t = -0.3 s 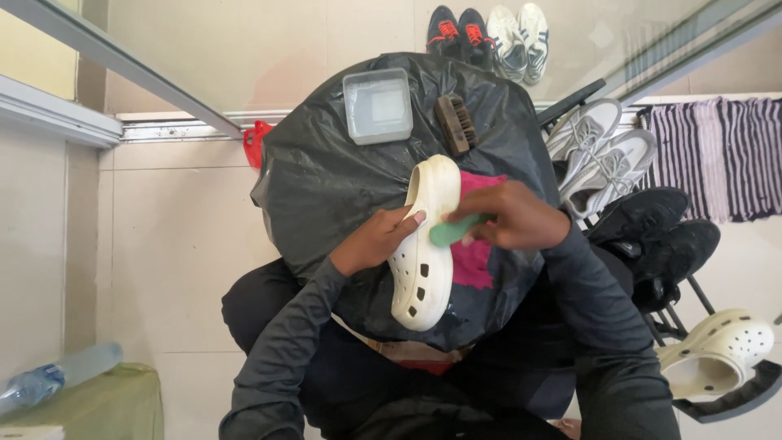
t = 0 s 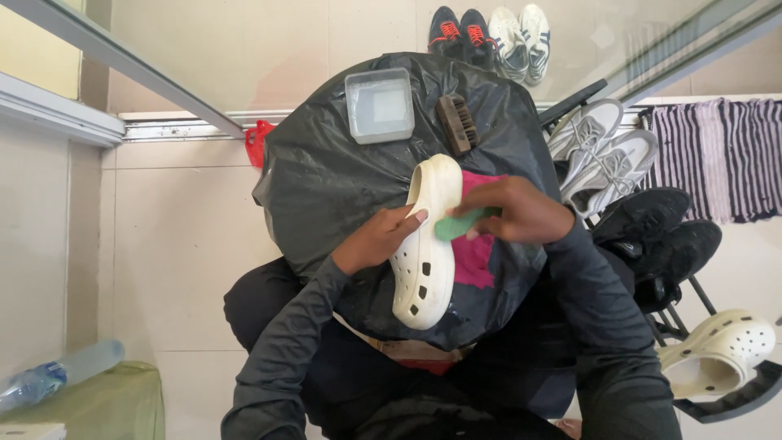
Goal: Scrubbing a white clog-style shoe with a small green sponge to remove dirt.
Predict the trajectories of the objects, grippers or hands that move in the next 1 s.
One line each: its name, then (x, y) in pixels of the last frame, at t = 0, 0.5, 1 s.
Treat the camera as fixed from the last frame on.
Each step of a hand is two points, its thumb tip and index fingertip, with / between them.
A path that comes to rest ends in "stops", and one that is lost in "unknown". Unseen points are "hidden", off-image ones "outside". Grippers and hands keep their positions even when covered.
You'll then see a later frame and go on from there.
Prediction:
small green scrubber: (458, 226) (450, 247) (459, 201)
left hand: (419, 214)/(432, 214) (417, 214)/(429, 211) (426, 213)/(412, 236)
right hand: (467, 238)/(454, 217) (459, 260)/(446, 238) (465, 215)/(453, 190)

